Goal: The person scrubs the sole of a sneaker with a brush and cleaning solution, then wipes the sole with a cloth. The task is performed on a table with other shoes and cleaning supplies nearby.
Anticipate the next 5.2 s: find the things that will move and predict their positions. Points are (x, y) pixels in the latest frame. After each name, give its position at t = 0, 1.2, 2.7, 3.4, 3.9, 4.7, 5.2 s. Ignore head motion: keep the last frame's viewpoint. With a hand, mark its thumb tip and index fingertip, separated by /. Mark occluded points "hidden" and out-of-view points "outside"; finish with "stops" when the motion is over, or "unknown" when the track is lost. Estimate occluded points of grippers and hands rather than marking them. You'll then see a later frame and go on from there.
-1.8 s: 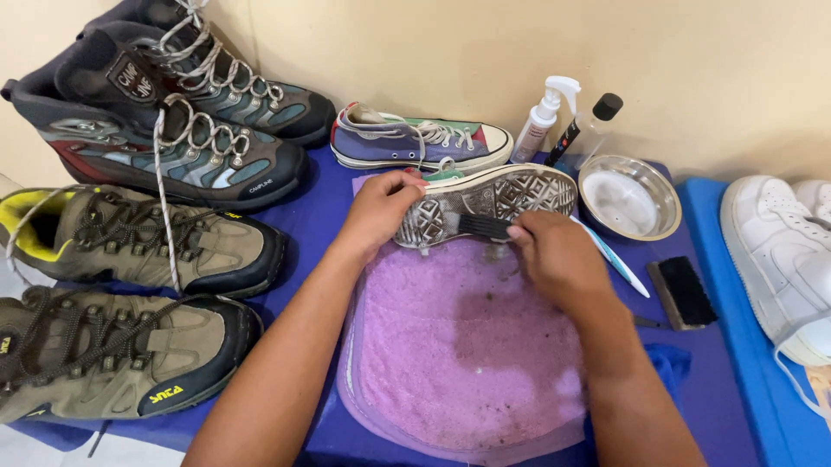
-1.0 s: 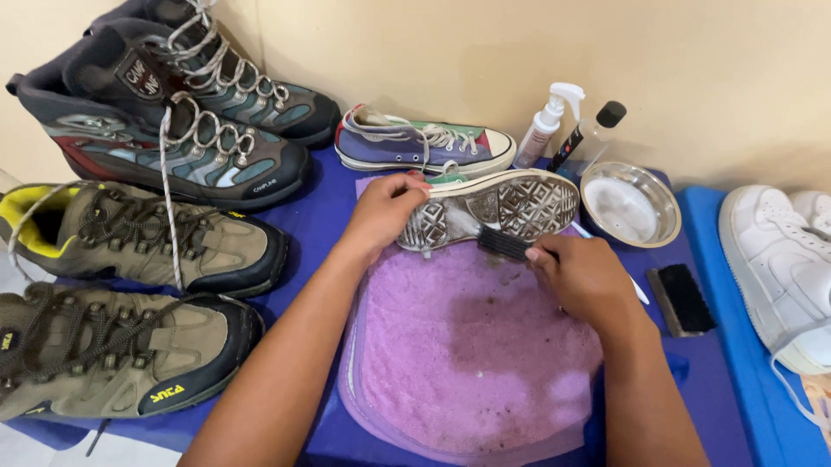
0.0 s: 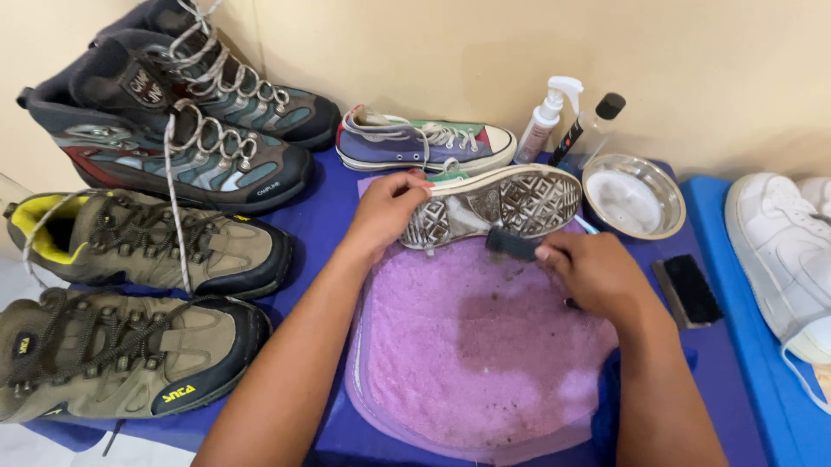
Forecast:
black scrub brush with handle: (523, 248) (476, 217) (463, 231) (465, 241) (433, 241) (600, 204) (659, 218)
right hand: (542, 249)/(543, 261) (497, 229)/(502, 238) (485, 240)/(494, 255) (491, 248)/(498, 261) (458, 247)/(464, 260) (608, 216)/(610, 229) (658, 231)/(676, 235)

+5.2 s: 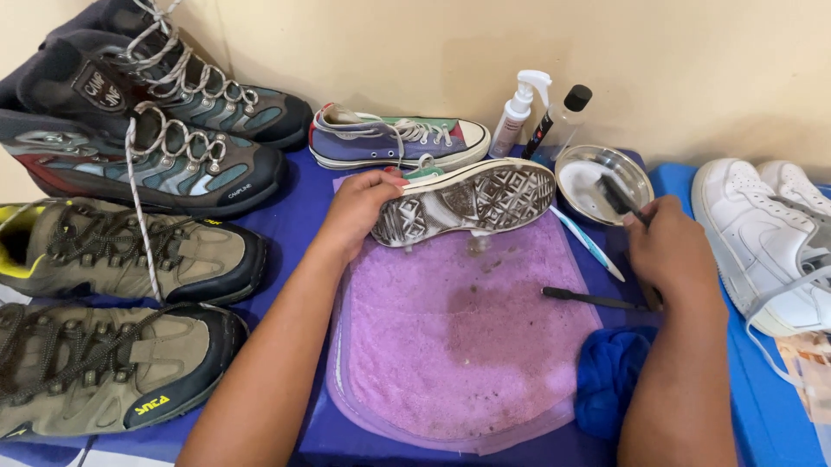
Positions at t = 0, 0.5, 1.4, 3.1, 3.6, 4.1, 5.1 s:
multicolor canvas sneaker: (464, 201) (463, 201) (465, 202) (444, 205) (444, 205) (459, 201) (463, 195)
black scrub brush with handle: (625, 205) (594, 250) (580, 269) stops
blue cloth: (613, 379) (613, 379) (613, 379) (450, 328) (404, 334) (390, 336) (386, 246)
left hand: (401, 192)/(409, 184) (401, 192)/(409, 183) (391, 189)/(399, 173) (524, 358)/(527, 359) (336, 190)/(391, 182) (337, 159)/(413, 169) (346, 164)/(408, 175)
right hand: (629, 218)/(646, 221) (616, 250)/(622, 276) (622, 364)/(610, 321) unknown

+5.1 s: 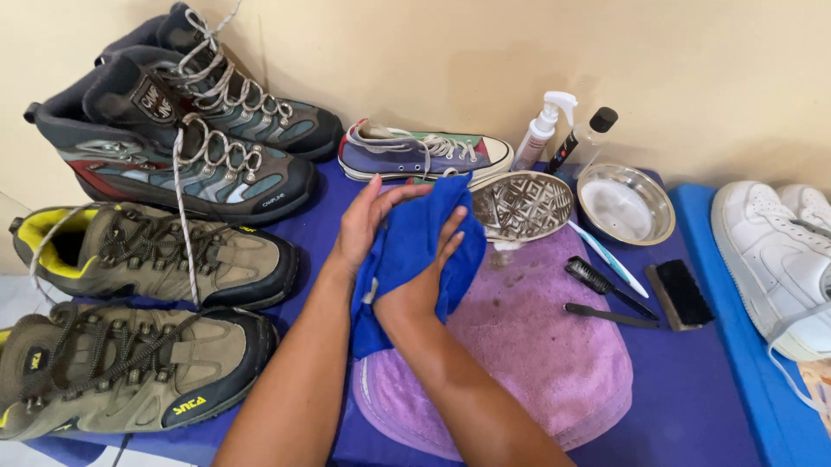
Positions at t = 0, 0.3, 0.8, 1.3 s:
right hand: (402, 231)/(421, 199) (410, 245)/(414, 210) (414, 240)/(430, 205) (431, 242)/(447, 208)

